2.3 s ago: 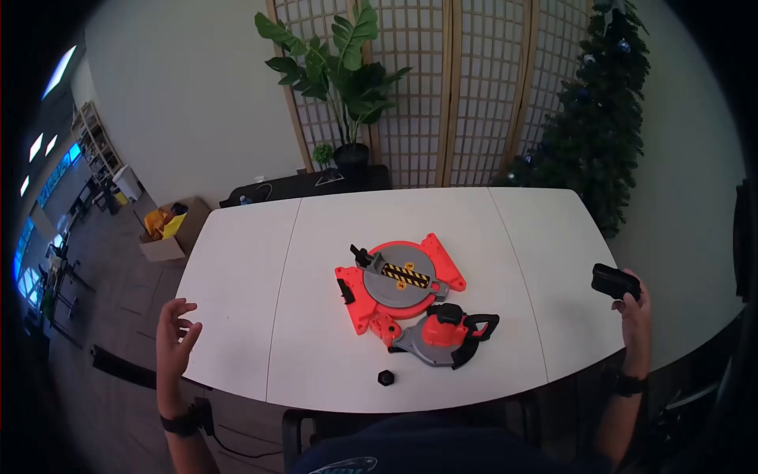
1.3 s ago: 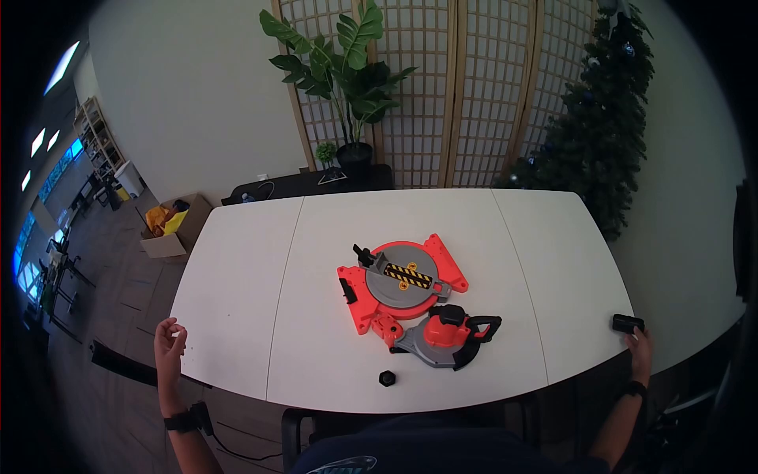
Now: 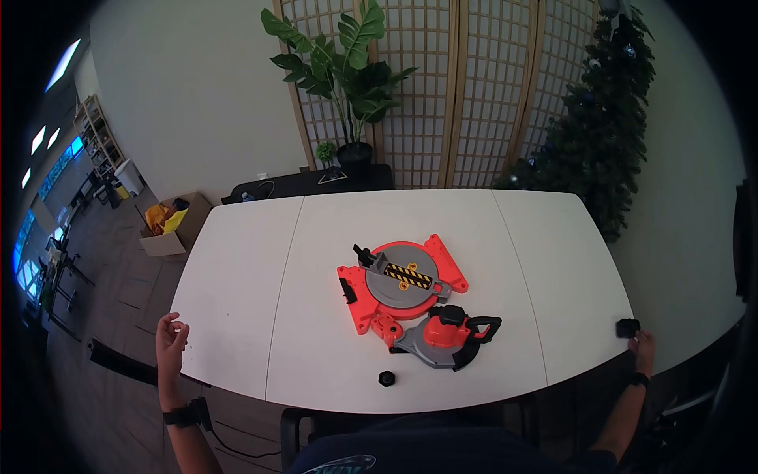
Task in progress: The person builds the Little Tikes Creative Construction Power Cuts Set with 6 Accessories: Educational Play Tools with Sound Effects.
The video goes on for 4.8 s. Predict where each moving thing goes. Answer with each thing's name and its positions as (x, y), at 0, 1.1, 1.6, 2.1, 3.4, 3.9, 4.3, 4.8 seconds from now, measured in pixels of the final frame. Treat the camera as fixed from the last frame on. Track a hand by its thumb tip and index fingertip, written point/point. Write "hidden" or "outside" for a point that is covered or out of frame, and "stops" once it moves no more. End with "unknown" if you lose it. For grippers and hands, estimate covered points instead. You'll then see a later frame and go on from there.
orange and gray toy saw head: (439, 337) (439, 337) (439, 336) (438, 336) (498, 259) (492, 261) stops
black toy bolt: (386, 378) (386, 378) (386, 378) (386, 378) (334, 295) (312, 271) (316, 271) (318, 275)
left hand: (184, 322)/(178, 312) (261, 302)/(253, 280) (300, 310)/(295, 289) (375, 379)/(390, 357) (338, 302)/(337, 282) (319, 279)/(312, 265) (323, 276)/(316, 262) (353, 252)/(349, 241)
right hand: (639, 328)/(640, 327) (483, 336)/(485, 311) (464, 330)/(474, 314) (463, 330)/(483, 318) (525, 251)/(531, 265) (512, 254)/(522, 265) (513, 258)/(527, 263) (479, 270)/(492, 251)

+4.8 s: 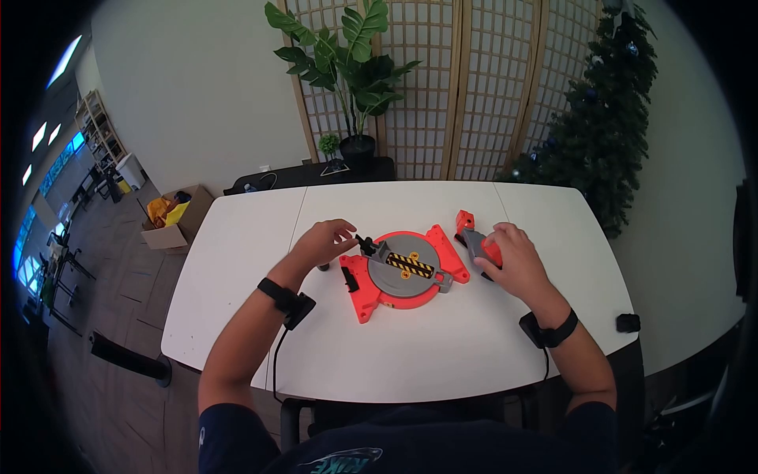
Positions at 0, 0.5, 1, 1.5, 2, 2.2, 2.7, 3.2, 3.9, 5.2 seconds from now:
round orange and gray saw base: (404, 268) (404, 268) (404, 268) (404, 270) (406, 283) (407, 287) stops
left hand: (356, 240)/(352, 229) (352, 222)/(346, 221) (343, 241)/(335, 237) (382, 269)/(365, 241) (388, 264)/(369, 244) (389, 267)/(374, 250) (388, 270)/(376, 254) (394, 265)/(391, 246) (406, 262)/(410, 241) (406, 262)/(407, 241)
right hand: (481, 258)/(494, 240) (454, 282)/(464, 266) (450, 295)/(452, 263) (447, 296)/(449, 269) (454, 309)/(452, 281) (454, 312)/(450, 271) (462, 316)/(445, 260) stops

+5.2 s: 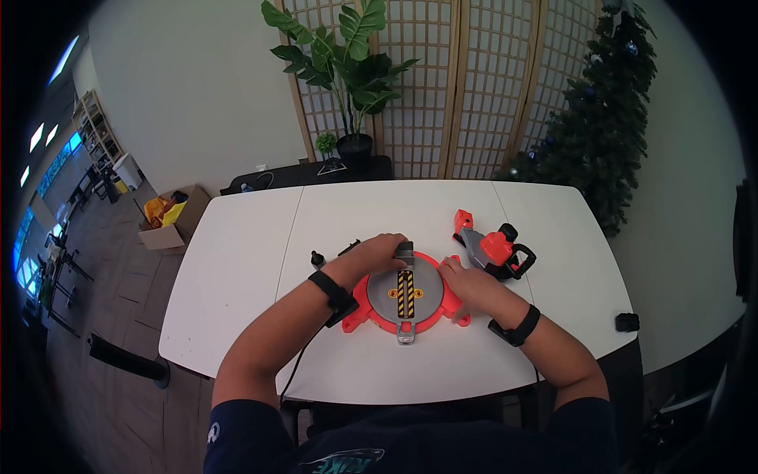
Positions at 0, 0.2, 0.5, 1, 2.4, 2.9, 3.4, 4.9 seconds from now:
orange and gray toy saw head: (491, 250) (491, 250) (491, 250) (491, 250) (477, 236) stops
black plastic fence piece: hidden hidden hidden hidden hidden (350, 287) (349, 292) (418, 281)
left hand: (404, 265)/(404, 243) (405, 267)/(405, 239) (401, 291)/(390, 245) (384, 323)/(383, 256) (375, 328)/(376, 261) (356, 294)/(355, 260) (349, 291)/(352, 263) (412, 292)/(414, 274)
right hand: (460, 318)/(445, 265) (460, 317)/(445, 265) (459, 316)/(445, 264) (456, 318)/(445, 263) (495, 239)/(498, 206) (493, 241)/(496, 207) (488, 241)/(493, 207) (425, 289)/(429, 284)

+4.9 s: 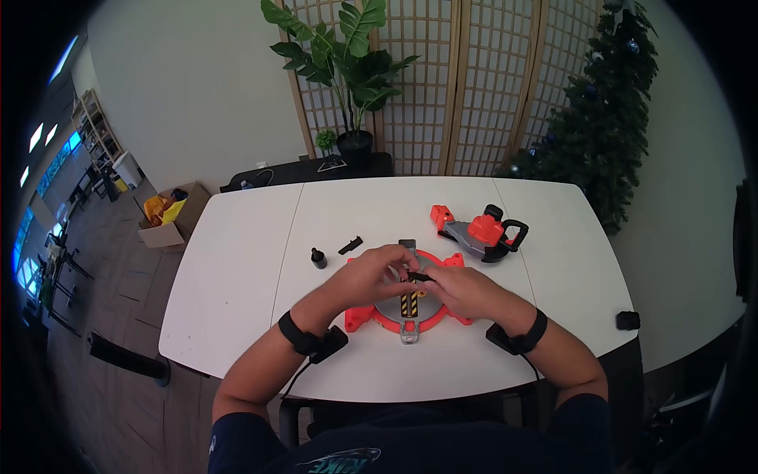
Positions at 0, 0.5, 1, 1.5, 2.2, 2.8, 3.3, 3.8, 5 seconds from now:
black plastic fence piece: (418, 277) (438, 274) (438, 274) (438, 276) (440, 279) (440, 277) (441, 282) (452, 250) (445, 248)
left hand: (412, 289)/(415, 270) (375, 318)/(378, 265) (375, 313)/(376, 265) (375, 314)/(377, 266) (375, 314)/(376, 266) (375, 313)/(376, 266) (375, 326)/(375, 266) (365, 328)/(375, 271) (370, 323)/(379, 266)
right hand: (426, 285)/(429, 280) (439, 311)/(445, 273) (441, 310)/(442, 270) (441, 313)/(437, 267) (442, 311)/(442, 274) (442, 312)/(443, 275) (448, 315)/(441, 273) (452, 256)/(441, 258) (450, 250)/(444, 244)

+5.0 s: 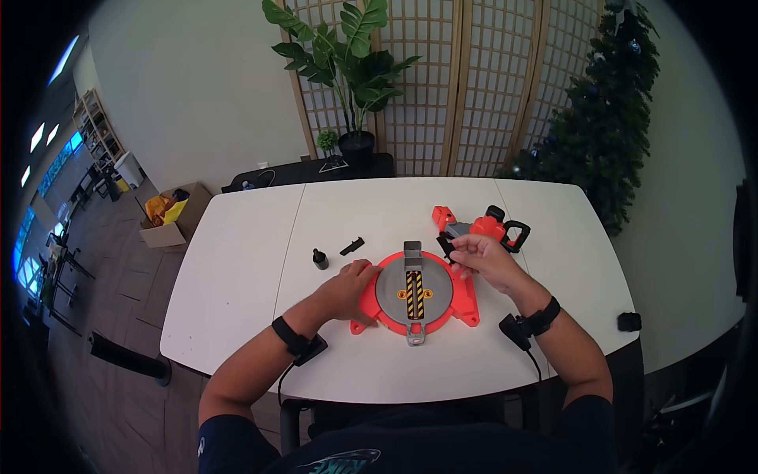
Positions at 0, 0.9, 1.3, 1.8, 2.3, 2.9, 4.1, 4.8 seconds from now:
black plastic fence piece: (353, 246) (360, 242) (361, 246) (362, 250) (379, 234) (417, 257) (447, 276) (446, 278)
black plastic fence piece: (447, 249) (430, 294) (424, 292) (415, 298) stops
left hand: (371, 324)/(381, 267) (358, 246)/(358, 233) (357, 246)/(361, 243) (358, 246)/(359, 239) (377, 233)/(379, 228) (404, 269)/(407, 268) (369, 325)/(367, 260) (371, 327)/(368, 260)
right hand: (451, 252)/(446, 245) (443, 293)/(440, 285) (437, 295)/(435, 285) (432, 298)/(427, 287) (427, 286)/(428, 270) (423, 267)/(420, 257) (459, 272)/(458, 266) (459, 273)/(457, 270)

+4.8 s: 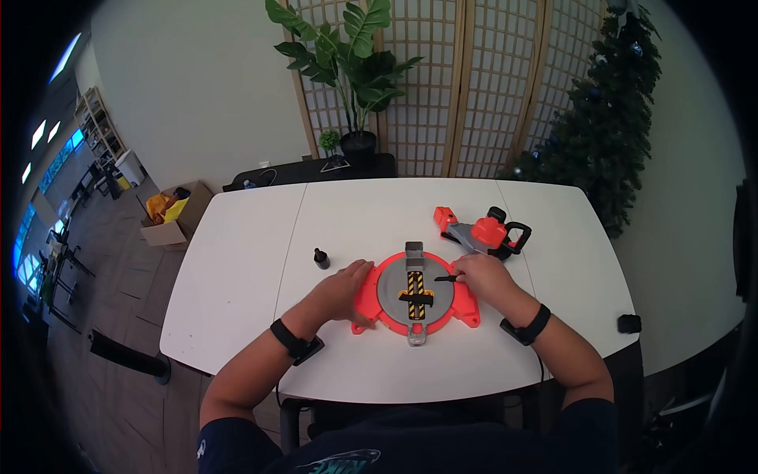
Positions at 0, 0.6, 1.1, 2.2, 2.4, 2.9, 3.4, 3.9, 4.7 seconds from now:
black plastic fence piece: (416, 299) (416, 299) (416, 299) (415, 284) (420, 274) (421, 263) (410, 263) (378, 265) (380, 280)
left hand: (373, 328)/(370, 260) (374, 327)/(368, 260) (401, 305)/(405, 281) (406, 287)/(406, 277) (408, 275)/(412, 264) (412, 267)/(409, 256) (406, 263)/(406, 259) (371, 262)/(374, 255) (372, 276)/(376, 270)
right hand: (460, 274)/(459, 271) (462, 273)/(460, 273) (462, 274)/(458, 272) (446, 269)/(452, 264) (436, 271)/(439, 260) (431, 273)/(437, 253) (428, 283)/(435, 256) (440, 275)/(445, 261) (463, 271)/(457, 269)

